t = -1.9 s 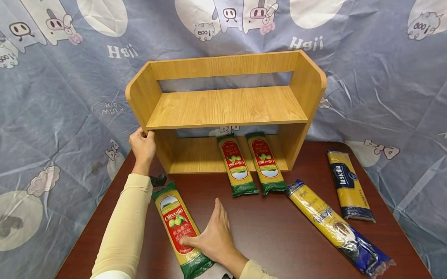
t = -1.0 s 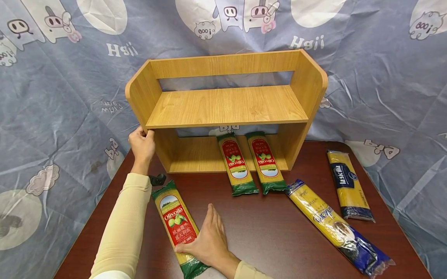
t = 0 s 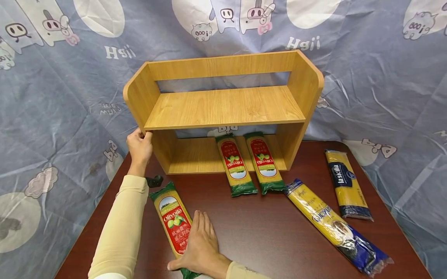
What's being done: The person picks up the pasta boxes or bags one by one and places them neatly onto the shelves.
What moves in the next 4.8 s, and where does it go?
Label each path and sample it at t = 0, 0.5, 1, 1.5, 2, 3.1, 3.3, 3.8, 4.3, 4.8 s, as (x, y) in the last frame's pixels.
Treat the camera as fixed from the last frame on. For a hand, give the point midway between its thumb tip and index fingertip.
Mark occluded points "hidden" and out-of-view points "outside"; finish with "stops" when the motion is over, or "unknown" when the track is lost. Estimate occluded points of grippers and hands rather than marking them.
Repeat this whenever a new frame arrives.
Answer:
green and red Olivoila spaghetti bag: (178, 229) (179, 230) (179, 229) (180, 228) (182, 225) (186, 221) (189, 215) (198, 195) (204, 175) (206, 170)
right hand: (187, 236) (192, 236) (194, 235) (195, 234) (196, 236) (199, 230) (201, 225) (210, 204) (215, 186) (215, 181)

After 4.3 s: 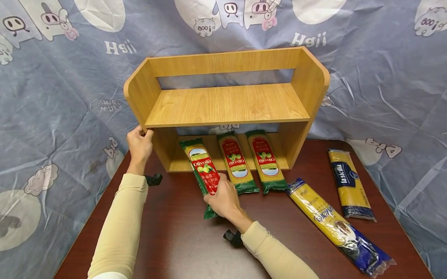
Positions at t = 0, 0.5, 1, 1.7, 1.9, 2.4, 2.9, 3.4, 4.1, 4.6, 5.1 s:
green and red Olivoila spaghetti bag: (205, 174) (207, 169) (208, 165) (207, 161) stops
right hand: (217, 186) (216, 180) (217, 177) (216, 169) (216, 169) (215, 168) (213, 166) (214, 164) (211, 163) (213, 163) (221, 163)

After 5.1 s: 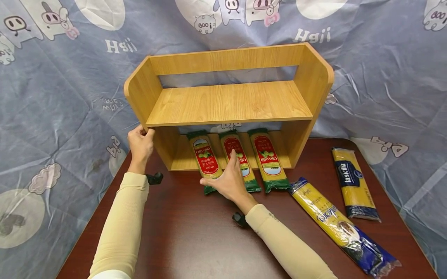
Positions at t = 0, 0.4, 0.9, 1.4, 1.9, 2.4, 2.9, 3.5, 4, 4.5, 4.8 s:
right hand: (222, 163) (231, 164) (240, 168) (255, 174) (274, 178) (296, 183) (323, 189) (343, 204) (348, 212) (343, 217) (339, 220)

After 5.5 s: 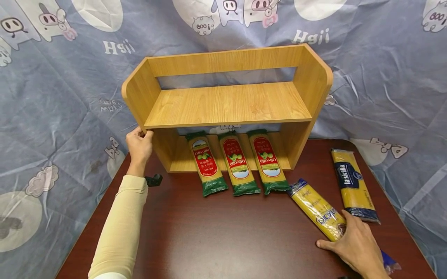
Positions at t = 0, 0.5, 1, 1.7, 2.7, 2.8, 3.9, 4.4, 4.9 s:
yellow and blue Ankara spaghetti bag: (339, 226) (337, 228) (337, 228) (337, 228) (341, 223) (342, 222) (345, 187) (335, 166) (316, 143)
right hand: (337, 226) (339, 231) (338, 231) (340, 232) (345, 230) (345, 228) (347, 195) (337, 172) (319, 153)

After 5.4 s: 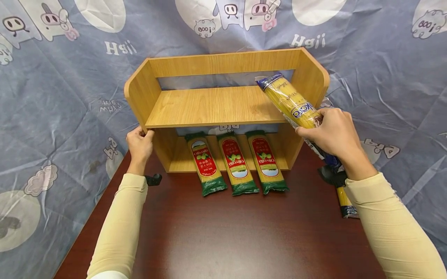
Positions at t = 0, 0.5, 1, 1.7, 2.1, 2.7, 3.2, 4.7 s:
yellow and blue Ankara spaghetti bag: (309, 119) (297, 109) (287, 106) (280, 99) (280, 100) (279, 103) stops
right hand: (311, 128) (301, 119) (293, 114) (286, 103) (283, 106) (280, 107) (285, 86) (333, 106)

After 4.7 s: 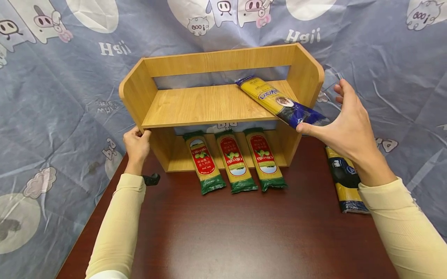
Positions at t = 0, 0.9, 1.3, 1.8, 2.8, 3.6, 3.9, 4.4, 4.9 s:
yellow and navy La Sicilia spaghetti bag: (347, 181) (347, 181) (347, 181) (347, 181) (347, 181) (347, 181) (347, 181) (333, 166) (332, 163)
right hand: (327, 101) (372, 128) (378, 142) (367, 159) (362, 176) (360, 181) (356, 184) stops

